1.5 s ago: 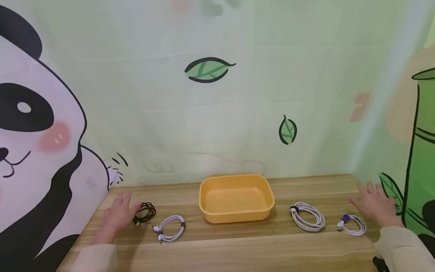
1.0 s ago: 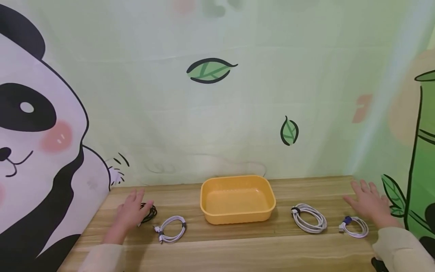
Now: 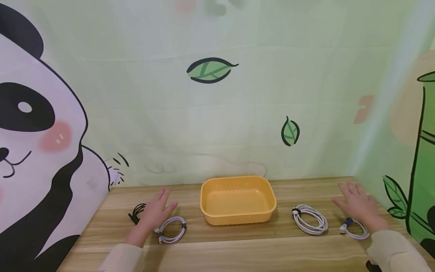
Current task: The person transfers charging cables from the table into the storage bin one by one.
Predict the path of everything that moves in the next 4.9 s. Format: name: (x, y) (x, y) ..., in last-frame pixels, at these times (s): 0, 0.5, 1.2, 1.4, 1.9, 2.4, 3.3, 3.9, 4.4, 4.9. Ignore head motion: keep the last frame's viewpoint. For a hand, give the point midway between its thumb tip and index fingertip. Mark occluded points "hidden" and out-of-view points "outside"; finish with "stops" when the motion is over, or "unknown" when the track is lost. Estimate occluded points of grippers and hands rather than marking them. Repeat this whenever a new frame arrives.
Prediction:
left hand: (174, 190) (184, 190) (194, 189) (194, 189) (195, 190) (197, 190) (199, 190) stops
right hand: (323, 186) (319, 188) (313, 190) (313, 190) (311, 192) (310, 194) (308, 197) (307, 200) (306, 203) (305, 205)

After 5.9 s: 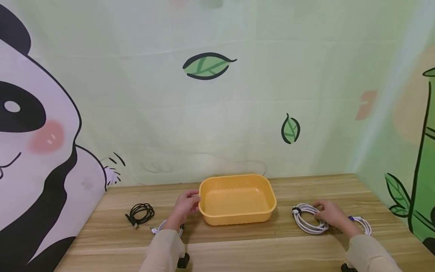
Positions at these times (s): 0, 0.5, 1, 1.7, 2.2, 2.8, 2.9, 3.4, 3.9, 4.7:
large white coiled cable with black strap: (311, 218) (310, 219) (310, 219) (309, 218) (309, 217) (308, 217) (308, 216) (306, 212) (304, 208) (292, 199)
right hand: (304, 206) (304, 206) (304, 207) (304, 203) (306, 202) (306, 202) (306, 201) (305, 198) (302, 194) (291, 187)

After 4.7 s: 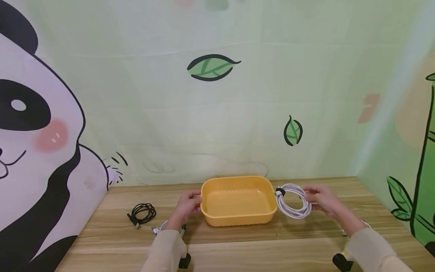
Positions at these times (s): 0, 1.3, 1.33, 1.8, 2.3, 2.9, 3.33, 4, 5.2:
large white coiled cable with black strap: (294, 201) (264, 192) (264, 192) (255, 192) (248, 194) (242, 197) (237, 198) (232, 199) (224, 200)
right hand: (293, 189) (267, 181) (266, 181) (259, 182) (252, 183) (246, 186) (242, 187) (238, 189) (229, 191)

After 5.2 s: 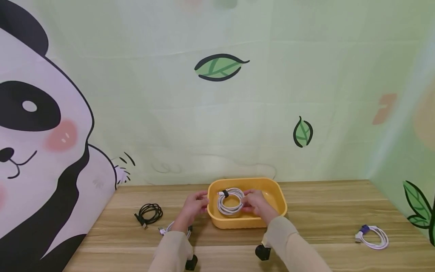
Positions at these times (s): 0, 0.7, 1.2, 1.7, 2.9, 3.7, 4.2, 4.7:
right hand: (236, 192) (233, 193) (233, 194) (233, 195) (234, 194) (238, 190) (240, 184) (243, 182)

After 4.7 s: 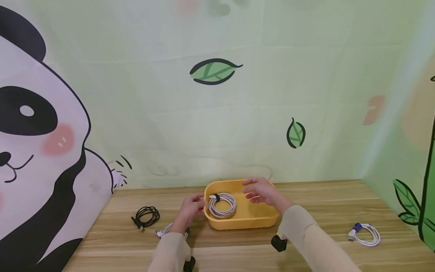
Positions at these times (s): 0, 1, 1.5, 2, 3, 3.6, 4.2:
right hand: (239, 183) (254, 182) (263, 182) (273, 183) (294, 191) (307, 193) (325, 199)

